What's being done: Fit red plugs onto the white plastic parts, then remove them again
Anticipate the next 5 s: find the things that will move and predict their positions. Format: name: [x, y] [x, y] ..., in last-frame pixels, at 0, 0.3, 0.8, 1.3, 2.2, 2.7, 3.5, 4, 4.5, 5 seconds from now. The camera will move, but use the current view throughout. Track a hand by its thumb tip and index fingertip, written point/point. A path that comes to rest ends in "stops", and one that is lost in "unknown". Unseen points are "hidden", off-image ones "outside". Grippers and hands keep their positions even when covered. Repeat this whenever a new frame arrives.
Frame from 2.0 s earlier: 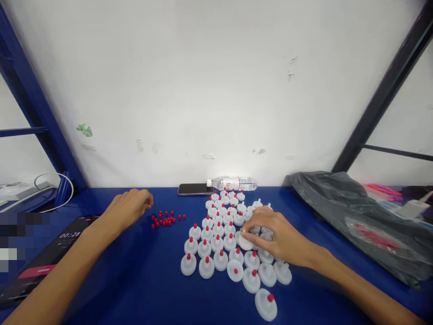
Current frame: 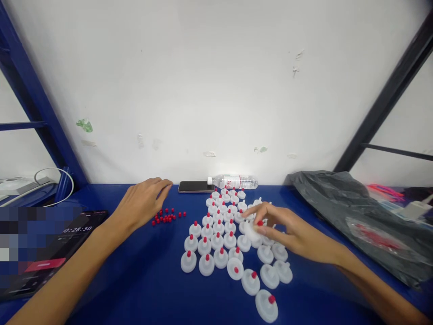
white plastic part: [253, 234] [246, 237] [244, 253] [256, 209] hidden hidden hidden hidden hidden hidden
white plastic part: [235, 255] [235, 255] [235, 255] [235, 255] [235, 255] [235, 255] [248, 239] [246, 248] [245, 242] [246, 246]
small red plug: [260, 223] [245, 232] hidden hidden hidden hidden hidden hidden hidden hidden
left hand: [170, 189]/[172, 189] [214, 220]/[219, 209] [237, 251]/[230, 255] [177, 185]/[168, 202] [170, 202]/[175, 203] [169, 202]/[173, 206] [175, 193]/[178, 193] [223, 241]/[239, 232] [229, 245]/[242, 242] [228, 246]/[234, 246]
right hand: [257, 232]/[257, 232] [247, 239]/[243, 221] [241, 270]/[234, 246] [255, 215]/[251, 208] [251, 253]/[251, 253] [251, 258]/[249, 254] [249, 247]/[241, 239] [245, 246]/[248, 234] [243, 251]/[247, 239] [245, 251]/[247, 235]

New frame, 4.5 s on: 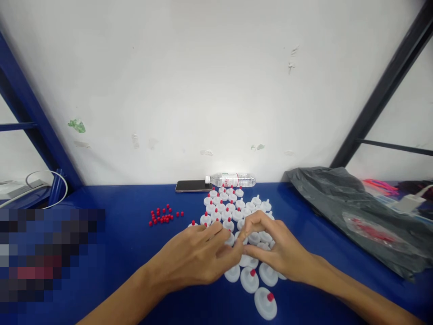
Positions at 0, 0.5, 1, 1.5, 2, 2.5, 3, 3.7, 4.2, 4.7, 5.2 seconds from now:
white plastic part: [242, 241] [243, 245] [241, 242] [259, 195] hidden hidden hidden hidden hidden hidden hidden
white plastic part: [232, 272] [232, 272] [232, 272] [232, 272] [232, 272] [232, 272] [232, 272] [232, 272] [232, 272] [226, 282] [234, 255]
white plastic part: hidden hidden hidden [241, 241] [241, 241] [239, 251] [237, 255] [237, 252] [235, 258] stops
small red plug: [233, 264] [233, 264] [233, 264] [233, 264] [233, 264] [233, 264] [233, 264] [233, 264] [233, 264] [228, 274] [237, 251]
left hand: [226, 245]/[239, 241] [225, 245]/[232, 245] [223, 239]/[225, 241] [178, 187]/[171, 204] [162, 193]/[166, 194] [159, 200]/[163, 202] [158, 205]/[163, 206] [161, 204]/[166, 207] [168, 197]/[170, 200] [204, 224]/[215, 220] [227, 249]/[236, 237]
right hand: [240, 250]/[245, 238] [242, 250]/[244, 234] [239, 258]/[230, 230] [262, 203]/[251, 195] [243, 236]/[240, 235] [239, 254]/[237, 252] [239, 259]/[237, 258] [238, 252]/[235, 251] [238, 264]/[230, 252] [231, 294]/[224, 278] [237, 258]/[234, 255]

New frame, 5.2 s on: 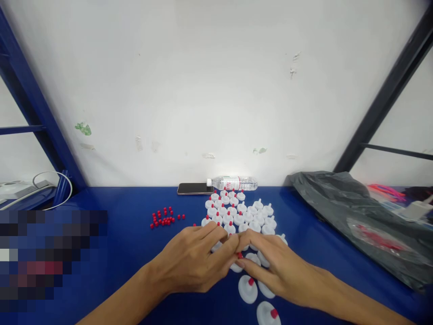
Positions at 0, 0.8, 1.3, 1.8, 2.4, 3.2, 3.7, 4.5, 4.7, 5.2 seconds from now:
white plastic part: [236, 259] [237, 244] [238, 238] [263, 204] hidden hidden hidden hidden hidden hidden
white plastic part: [248, 289] [248, 289] [248, 289] [248, 289] [248, 289] [248, 289] [256, 298] [240, 319] stops
white plastic part: [269, 315] [269, 315] [269, 315] [269, 315] [269, 315] [269, 315] [275, 311] [249, 249] [246, 244] [250, 267]
white plastic part: [237, 262] [237, 262] [237, 262] [237, 262] [237, 267] [229, 287] stops
small red plug: [274, 313] [274, 313] [274, 313] [274, 313] [274, 313] [272, 302] [271, 297] [261, 243] [249, 249] hidden
left hand: [229, 253]/[238, 240] [230, 242]/[226, 241] [228, 231]/[220, 252] [174, 185]/[168, 200] [179, 206]/[182, 207] [180, 208]/[184, 214] [184, 204]/[185, 209] [188, 198]/[192, 195] [199, 211]/[208, 203] [237, 269]/[232, 276]
right hand: [239, 262]/[236, 260] [242, 256]/[242, 241] [237, 248]/[233, 229] [263, 209]/[258, 202] [241, 275]/[238, 270] [236, 286]/[228, 276] [280, 324]/[268, 302] [258, 253]/[257, 254] [250, 254]/[246, 244] [245, 289]/[242, 251]

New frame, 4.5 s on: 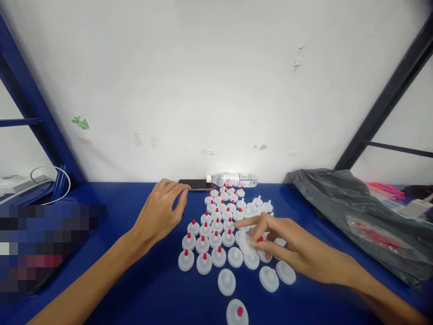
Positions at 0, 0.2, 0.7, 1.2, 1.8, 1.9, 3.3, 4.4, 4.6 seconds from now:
white plastic part: [237, 314] [237, 314] [237, 314] [237, 314] [237, 314] [237, 314] [245, 285] [250, 265] [246, 253]
white plastic part: [248, 246] [245, 240] [249, 263] [250, 225] hidden hidden hidden hidden hidden
white plastic part: hidden hidden hidden hidden [251, 270] [251, 270] hidden [244, 279] [244, 279]
small red plug: [240, 311] [240, 311] [240, 311] [240, 311] [240, 311] [240, 311] [253, 281] hidden hidden
small red plug: [260, 239] [248, 245] hidden hidden hidden hidden hidden hidden hidden
left hand: [186, 194]/[191, 191] [197, 207]/[207, 199] [235, 264]/[231, 271] [193, 195]/[182, 217] [174, 200]/[178, 200] [174, 200]/[178, 201] [174, 204]/[181, 204] [240, 267]/[235, 270] [235, 251]/[225, 268]
right hand: [257, 250]/[255, 250] [249, 250]/[245, 240] [243, 284]/[241, 247] [250, 230]/[244, 217] [250, 279]/[247, 273] [251, 283]/[247, 276] [249, 294]/[244, 288] [241, 285]/[241, 238] [238, 265]/[242, 230]

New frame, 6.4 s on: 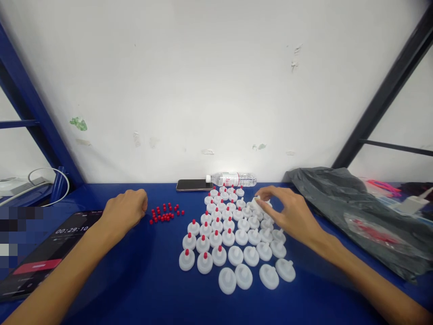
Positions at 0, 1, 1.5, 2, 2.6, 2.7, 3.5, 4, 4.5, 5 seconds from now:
white plastic part: [238, 215] [238, 215] [246, 219] [236, 244] [257, 205] [255, 206] hidden hidden hidden hidden
left hand: [138, 211]/[143, 211] [141, 199]/[144, 203] [195, 205]/[199, 200] [226, 244]/[223, 250] [151, 185]/[152, 192] [151, 189]/[153, 194] unknown
right hand: [259, 202]/[257, 201] [250, 224]/[236, 214] [247, 228]/[239, 223] [239, 257]/[237, 243] [255, 205]/[249, 200] [254, 206]/[248, 203] [247, 214]/[239, 211] [249, 215]/[237, 205] [250, 211]/[241, 207] [254, 201]/[244, 197]

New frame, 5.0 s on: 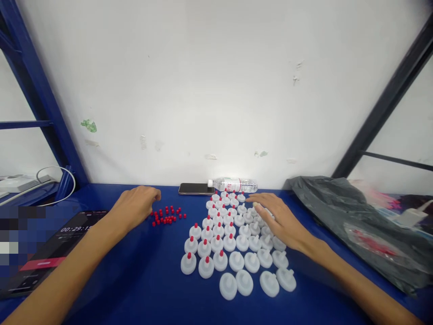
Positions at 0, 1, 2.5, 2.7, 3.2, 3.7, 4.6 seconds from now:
white plastic part: [242, 199] [225, 231] [246, 199] hidden hidden hidden hidden
white plastic part: hidden hidden hidden hidden [232, 200] [225, 208] [244, 188]
left hand: [150, 201]/[158, 202] [216, 229]/[213, 234] [141, 221]/[149, 218] [138, 220]/[147, 219] [145, 223]/[148, 219] [205, 208]/[201, 204] [152, 194]/[155, 200]
right hand: [256, 207]/[246, 202] [222, 246]/[227, 236] [243, 194]/[242, 197] [241, 193]/[238, 192] [234, 203]/[228, 199] [227, 215]/[222, 202] [242, 186]/[242, 186]

